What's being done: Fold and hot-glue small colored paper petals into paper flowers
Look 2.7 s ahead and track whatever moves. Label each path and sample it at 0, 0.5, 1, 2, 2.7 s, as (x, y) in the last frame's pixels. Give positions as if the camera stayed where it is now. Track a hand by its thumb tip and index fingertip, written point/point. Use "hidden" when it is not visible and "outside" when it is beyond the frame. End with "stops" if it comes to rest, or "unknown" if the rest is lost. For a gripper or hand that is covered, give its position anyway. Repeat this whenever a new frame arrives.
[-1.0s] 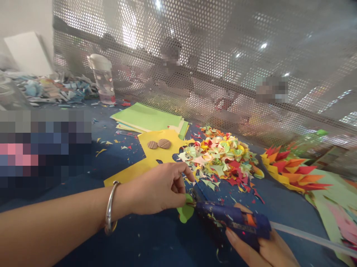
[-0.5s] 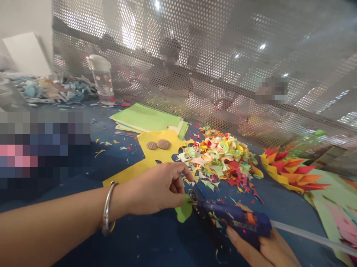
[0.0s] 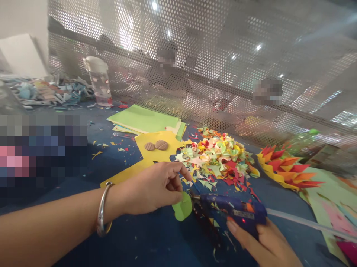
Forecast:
small green paper petal: (182, 207) (190, 198) (194, 190) (197, 199) (195, 198)
left hand: (180, 198)/(189, 185) (186, 192)/(189, 193) (191, 189)/(191, 187) (198, 202)/(196, 189) (197, 205)/(190, 207)

